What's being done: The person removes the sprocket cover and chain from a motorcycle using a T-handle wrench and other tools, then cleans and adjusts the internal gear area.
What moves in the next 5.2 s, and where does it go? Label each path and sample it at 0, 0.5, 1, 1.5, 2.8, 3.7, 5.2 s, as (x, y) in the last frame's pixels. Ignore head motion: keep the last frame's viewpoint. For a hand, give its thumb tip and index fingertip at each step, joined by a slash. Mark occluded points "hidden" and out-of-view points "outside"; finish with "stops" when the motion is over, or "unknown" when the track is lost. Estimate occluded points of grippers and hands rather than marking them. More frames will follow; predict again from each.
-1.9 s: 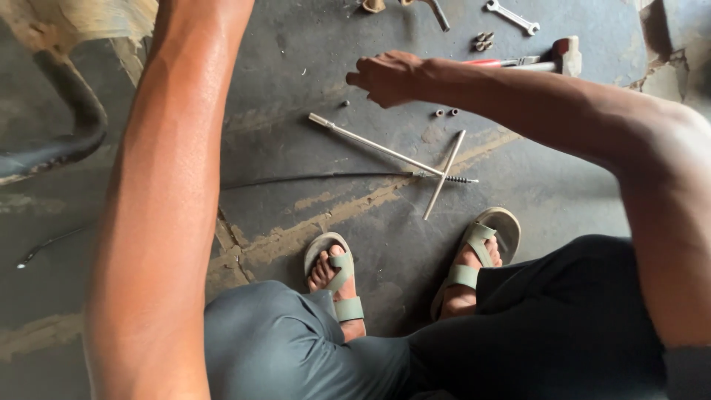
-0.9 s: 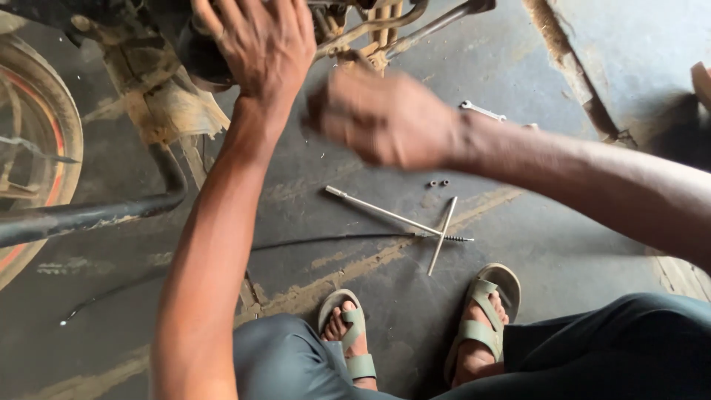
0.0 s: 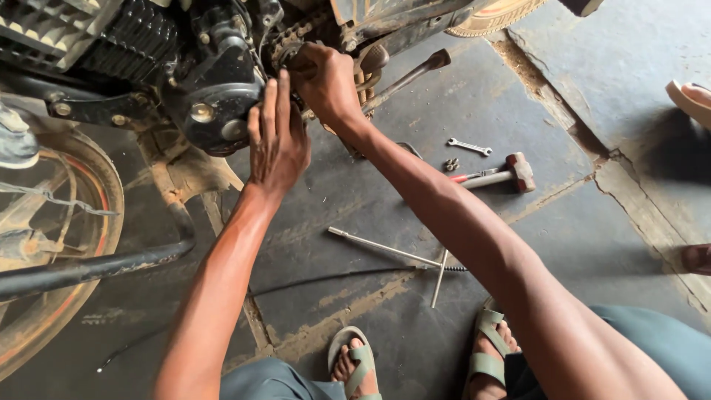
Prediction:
left hand: (299, 126)/(290, 101) (301, 119)/(293, 109) (293, 111)/(287, 107) (291, 110)/(291, 106) (313, 137)/(308, 112) (310, 134)/(298, 105) (306, 135)/(293, 99)
right hand: (294, 72)/(294, 62) (290, 66)/(293, 61) (290, 66)/(293, 55) (289, 66)/(293, 50) (301, 94)/(301, 80) (294, 83)/(300, 89) (292, 78)/(298, 83)

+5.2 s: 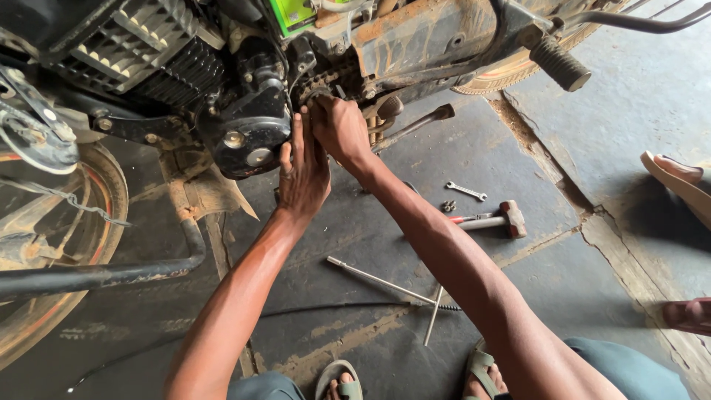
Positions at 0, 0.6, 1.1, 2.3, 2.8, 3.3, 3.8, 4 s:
left hand: (317, 158)/(311, 123) (319, 155)/(310, 127) (321, 151)/(309, 127) (322, 150)/(311, 125) (321, 152)/(310, 125) (325, 144)/(309, 135) stops
right hand: (313, 105)/(317, 109) (311, 101)/(317, 103) (308, 101)/(319, 99) (314, 95)/(319, 100) (318, 94)/(328, 84) (326, 85)/(332, 81) stops

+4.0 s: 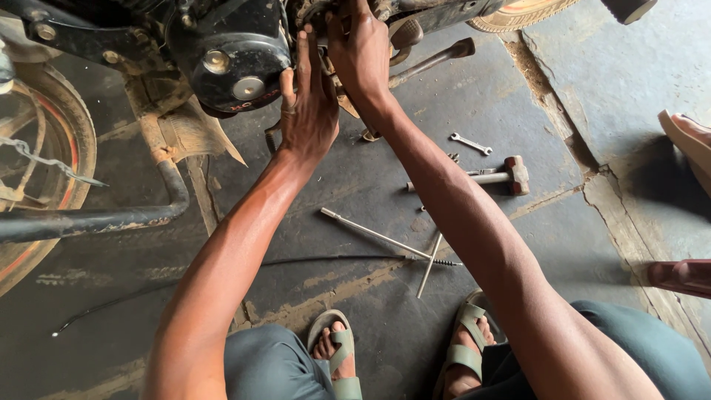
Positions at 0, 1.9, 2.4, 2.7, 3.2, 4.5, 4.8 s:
steel T-handle socket wrench: (387, 239) (387, 239) (386, 232) (390, 242) (384, 246) (359, 147) (359, 153)
left hand: (326, 90)/(308, 81) (304, 85)/(305, 71) (313, 80)/(311, 72) (321, 75)/(309, 66) (352, 84)/(338, 84) (326, 71)/(352, 90) (328, 69)/(355, 93)
right hand: (337, 11)/(338, 1) (370, 42)/(367, 56) (402, 249)/(403, 241) (407, 257)/(406, 252) (401, 264)/(411, 266) (383, 181)/(391, 175) (371, 193)/(387, 167)

